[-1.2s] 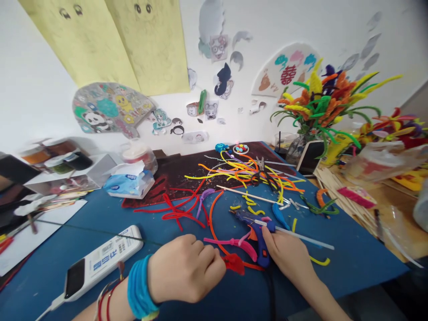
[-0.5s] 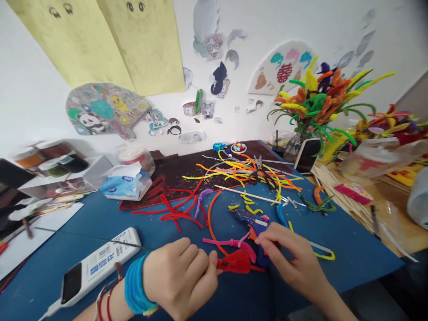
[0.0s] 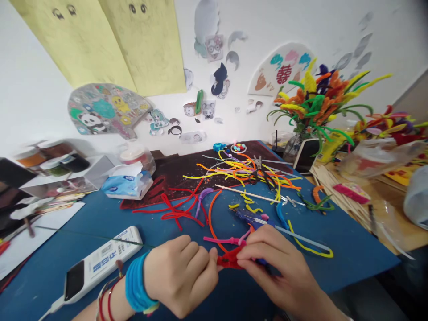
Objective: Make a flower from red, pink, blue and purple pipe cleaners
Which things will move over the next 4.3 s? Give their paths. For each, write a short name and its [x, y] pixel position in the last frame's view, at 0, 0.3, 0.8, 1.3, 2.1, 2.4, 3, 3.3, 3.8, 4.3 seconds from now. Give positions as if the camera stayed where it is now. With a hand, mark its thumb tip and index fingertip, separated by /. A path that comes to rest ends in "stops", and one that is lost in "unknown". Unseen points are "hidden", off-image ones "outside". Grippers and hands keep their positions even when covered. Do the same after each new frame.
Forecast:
red pipe cleaner petal on green wire stem: [232, 259] [235, 259] [232, 252] [235, 257] [232, 257] [235, 259] [233, 255] [236, 258] [234, 256] [235, 268]
left hand: [215, 264]/[216, 258] [216, 261]/[215, 259] [214, 262]/[215, 255] [215, 262]/[215, 258] [218, 269]/[216, 262] [217, 268]/[215, 262] [217, 271]/[217, 262] [216, 267]/[215, 261] [218, 272]/[217, 264] [218, 274]/[217, 269]
right hand: [245, 257]/[242, 262] [316, 217]/[312, 236] [239, 260]/[237, 260] [309, 246]/[299, 260] [248, 265]/[241, 268] [276, 256]/[266, 267] [239, 271]/[231, 274] [253, 297]/[247, 303] [240, 270]/[236, 273] [252, 275]/[245, 276]

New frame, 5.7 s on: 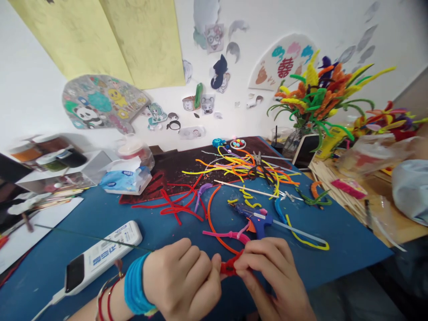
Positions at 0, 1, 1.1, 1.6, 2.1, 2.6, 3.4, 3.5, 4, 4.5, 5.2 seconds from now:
right hand: [245, 267]/[239, 270] [256, 270]/[242, 263] [258, 271]/[242, 265] [239, 272]/[241, 268] [245, 272]/[249, 275] [244, 270]/[242, 276] [249, 264]/[242, 272] [248, 265]/[244, 273] [254, 259]/[237, 266] [256, 268]/[237, 261] [249, 265]/[245, 274]

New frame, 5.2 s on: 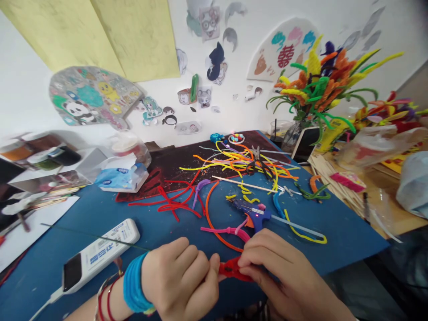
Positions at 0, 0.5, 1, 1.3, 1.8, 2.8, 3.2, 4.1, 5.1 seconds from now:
red pipe cleaner petal on green wire stem: [233, 268] [231, 269] [233, 270] [240, 272] [237, 273] [239, 279] [238, 271] [234, 277] [187, 172]
left hand: [214, 258]/[210, 269] [212, 259]/[209, 272] [212, 258]/[207, 279] [212, 260]/[207, 277] [211, 257]/[206, 281] [214, 262]/[206, 284] [212, 256]/[207, 278] [212, 266]/[208, 280] [168, 207]/[177, 201]
right hand: [246, 263]/[241, 273] [248, 265]/[240, 278] [249, 267]/[243, 281] [246, 269]/[235, 267] [243, 275]/[240, 283] [240, 286]/[245, 285] [236, 273]/[244, 285] [234, 274]/[246, 293] [245, 224]/[241, 214]

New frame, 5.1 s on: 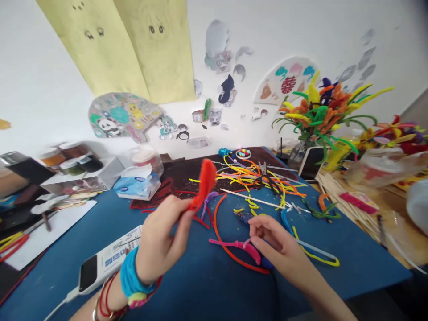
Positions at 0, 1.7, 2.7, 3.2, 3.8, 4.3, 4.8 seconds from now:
red pipe cleaner petal on green wire stem: [205, 183] [226, 243] [227, 252] [236, 250] [233, 242] [236, 237] [232, 248]
left hand: [189, 212]/[197, 207] [217, 241]/[243, 228] [217, 255]/[228, 240] [228, 263]/[231, 237] [224, 229]/[214, 257] [227, 233]/[221, 244] [228, 260]/[242, 247]
right hand: [255, 236]/[250, 225] [247, 269]/[236, 291] [242, 261]/[236, 271] [254, 260]/[243, 259] [252, 259]/[243, 255] [257, 254]/[247, 255] [250, 259]/[242, 254]

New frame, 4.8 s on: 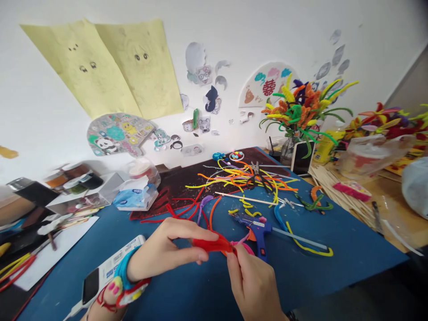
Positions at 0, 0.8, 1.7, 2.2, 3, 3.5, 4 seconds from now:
red pipe cleaner petal on green wire stem: [214, 244] [213, 249] [214, 243] [213, 242] [234, 223] [237, 229] [233, 228]
left hand: [207, 255]/[220, 241] [209, 265]/[209, 251] [205, 227]/[188, 257] [201, 248]/[212, 266] [244, 262]/[241, 260] [246, 272]/[250, 278] [241, 278]/[245, 279]
right hand: [232, 254]/[228, 251] [229, 257]/[226, 259] [231, 256]/[226, 254] [233, 259]/[228, 256] [240, 261]/[231, 254] [244, 264]/[239, 252] [247, 267]/[244, 255]

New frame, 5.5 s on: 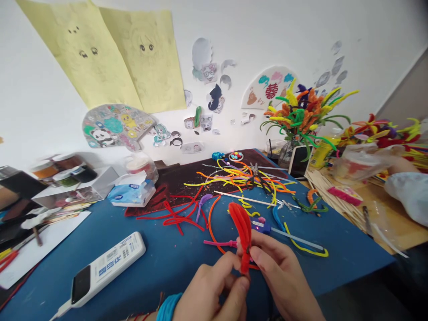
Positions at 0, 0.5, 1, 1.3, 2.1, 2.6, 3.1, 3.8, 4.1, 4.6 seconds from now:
red pipe cleaner petal on green wire stem: [242, 228] [247, 227] [242, 225] [241, 224] [243, 225] [241, 223] [221, 230] [217, 258] [215, 260] [213, 264]
left hand: [249, 278]/[245, 288] [247, 279]/[244, 293] [246, 272]/[244, 284] [246, 271]/[246, 283] [246, 272]/[244, 285] [240, 264]/[238, 292] [234, 249]/[229, 258] [224, 253]/[223, 254] [226, 256]/[226, 261] [228, 256]/[223, 262]
right hand: [247, 246]/[238, 251] [247, 246]/[237, 242] [255, 240]/[238, 238] [252, 243]/[236, 235] [244, 247]/[233, 252] [241, 254]/[232, 265] [233, 253]/[231, 278] [237, 258]/[224, 248] [237, 253]/[226, 248] [234, 252]/[229, 252]

